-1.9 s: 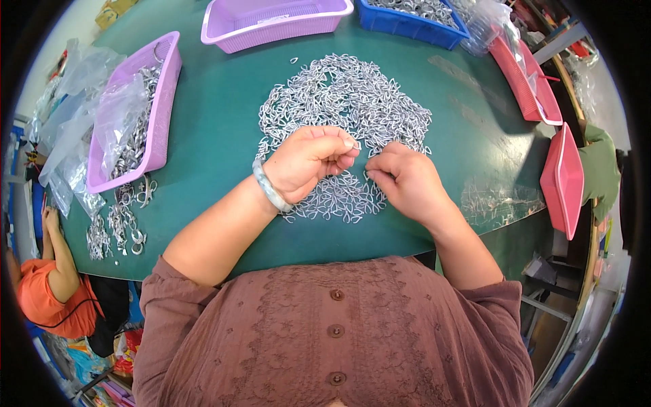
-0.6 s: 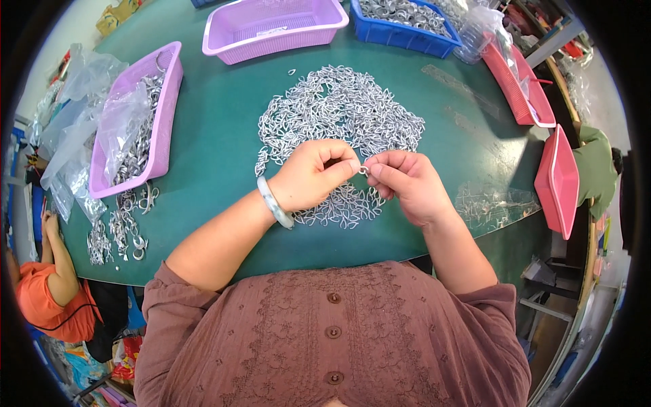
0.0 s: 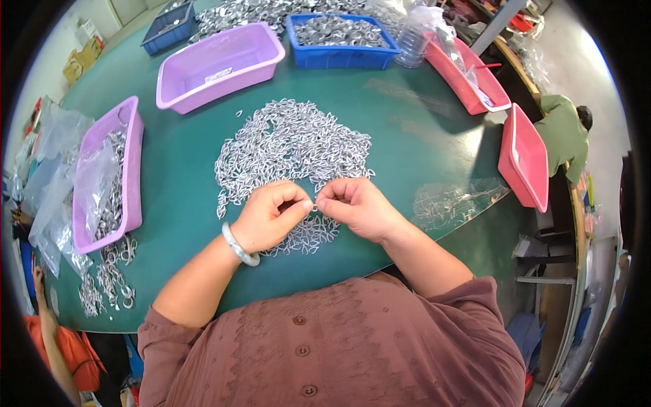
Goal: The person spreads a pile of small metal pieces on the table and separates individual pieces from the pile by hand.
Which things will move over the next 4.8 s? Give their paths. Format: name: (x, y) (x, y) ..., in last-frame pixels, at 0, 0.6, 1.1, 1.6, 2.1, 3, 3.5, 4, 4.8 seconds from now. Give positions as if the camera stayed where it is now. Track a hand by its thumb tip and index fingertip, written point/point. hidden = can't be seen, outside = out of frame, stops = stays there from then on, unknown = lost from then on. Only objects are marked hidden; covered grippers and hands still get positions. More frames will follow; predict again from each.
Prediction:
small silver metal link: (314, 207) (342, 74) hidden hidden hidden hidden hidden hidden hidden
left hand: (309, 206)/(304, 210) (302, 208)/(299, 207) (300, 211)/(313, 194) (309, 221)/(317, 211) (309, 223)/(316, 214) (306, 219)/(318, 212) (307, 211)/(317, 189) (307, 216)/(317, 199) (313, 221)/(322, 205)
right hand: (317, 200)/(316, 204) (342, 72)/(346, 79) (352, 135)/(352, 135) (349, 201)/(352, 200) (351, 204)/(351, 204) (356, 202)/(355, 200) (350, 210)/(336, 198) (353, 206)/(340, 195) (355, 211)/(353, 205)

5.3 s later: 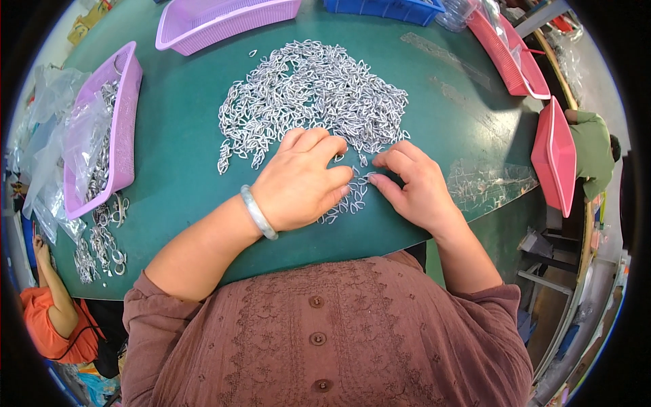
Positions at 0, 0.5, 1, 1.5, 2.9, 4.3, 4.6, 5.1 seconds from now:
left hand: (341, 190)/(350, 175) (323, 172)/(339, 155) (325, 176)/(339, 165) (326, 178)/(337, 166) (331, 183)/(342, 164) (327, 175)/(337, 162) (329, 178)/(336, 164) (329, 182)/(341, 164)
right hand: (374, 178)/(378, 168) (368, 164)/(371, 162) (367, 180)/(363, 175) (369, 169)/(361, 162) (370, 169)/(357, 156) (373, 164)/(372, 160) (372, 167)/(372, 164) (369, 170)/(368, 166)

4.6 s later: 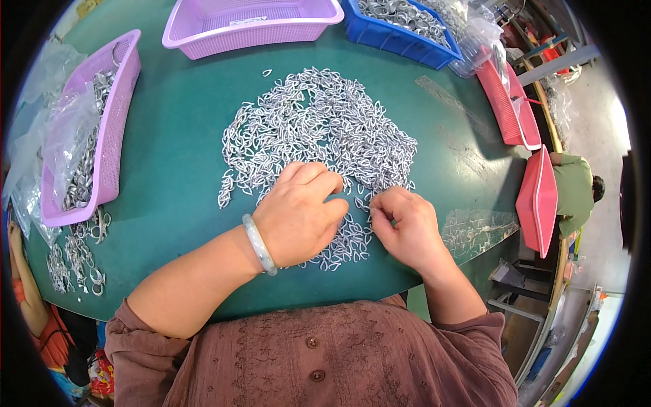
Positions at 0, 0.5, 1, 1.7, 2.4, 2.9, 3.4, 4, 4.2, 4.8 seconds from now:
left hand: (333, 222)/(343, 209) (332, 225)/(347, 208) (327, 220)/(339, 209) (318, 202)/(337, 186) (319, 206)/(337, 190) (337, 206)/(345, 194) (341, 204)/(339, 202) (345, 198)/(346, 196) (347, 197)/(353, 190) (346, 191)/(357, 189)
right hand: (374, 212)/(375, 210) (373, 216)/(373, 212) (371, 220)/(363, 210) (373, 210)/(362, 196) (374, 209)/(364, 197) (361, 202)/(358, 198) (355, 200)/(350, 200) (358, 198)/(356, 196) (356, 199)/(360, 198) (352, 199)/(361, 199)

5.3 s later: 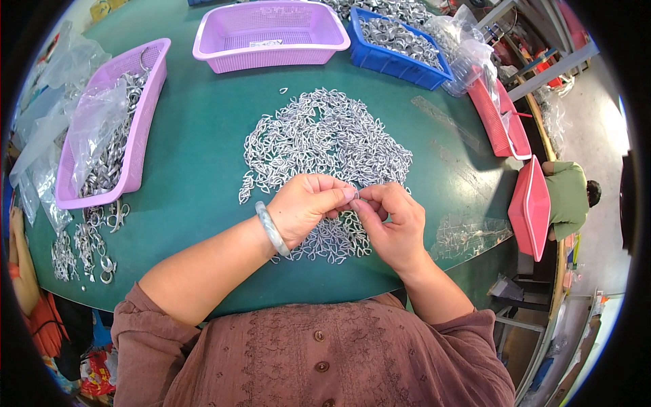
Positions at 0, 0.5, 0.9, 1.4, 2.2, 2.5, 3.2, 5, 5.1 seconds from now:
small silver metal link: (355, 196) (385, 198) (388, 227) (387, 230) (403, 195) (402, 195) (387, 224) hidden hidden
left hand: (350, 190)/(357, 195) (346, 196)/(353, 190) (336, 201)/(342, 194) stops
right hand: (354, 202)/(361, 198) (384, 199)/(388, 197) (396, 227)/(396, 223) (389, 231)/(393, 228) (406, 199)/(408, 192) (403, 200)/(408, 196) (391, 226)/(393, 224) (382, 221)/(381, 211) (382, 224)/(380, 214)

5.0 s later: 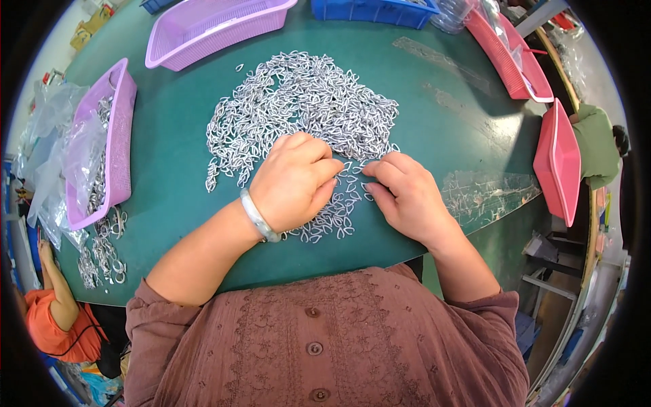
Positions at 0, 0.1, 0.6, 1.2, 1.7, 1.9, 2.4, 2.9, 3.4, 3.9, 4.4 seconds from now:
left hand: (329, 182)/(338, 174) (328, 187)/(336, 177) (325, 190)/(339, 181) (320, 201)/(340, 193) (312, 176)/(325, 168) (323, 176)/(330, 167) (312, 172)/(314, 168) (303, 172)/(305, 169) (295, 163)/(300, 160) (301, 174)/(311, 168) (310, 159)/(316, 150)
right hand: (370, 187)/(366, 176) (370, 190)/(366, 180) (375, 190)/(364, 179) (372, 176)/(362, 159) (371, 175)/(360, 162) (365, 188)/(355, 179) (360, 184)/(354, 177) (350, 181)/(349, 176) (352, 179)/(350, 174) (346, 185)/(336, 177) (343, 170)/(348, 165)

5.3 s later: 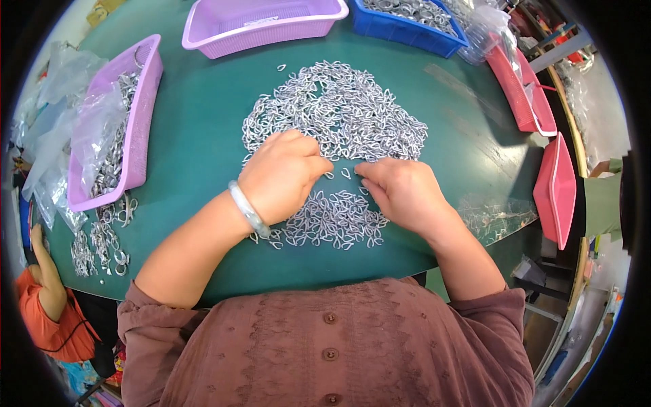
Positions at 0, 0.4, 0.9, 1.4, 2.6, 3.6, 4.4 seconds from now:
left hand: (312, 174)/(329, 167) (292, 184)/(318, 181) (287, 179)/(308, 176) (286, 181)/(304, 176) (302, 190)/(326, 185) (308, 186)/(334, 175) (292, 178)/(313, 170)
right hand: (368, 183)/(363, 177) (361, 193)/(350, 185) (333, 162)/(330, 158) (352, 174)/(353, 170) (375, 175)/(378, 175) (361, 183)/(360, 182) (357, 169)/(349, 163)

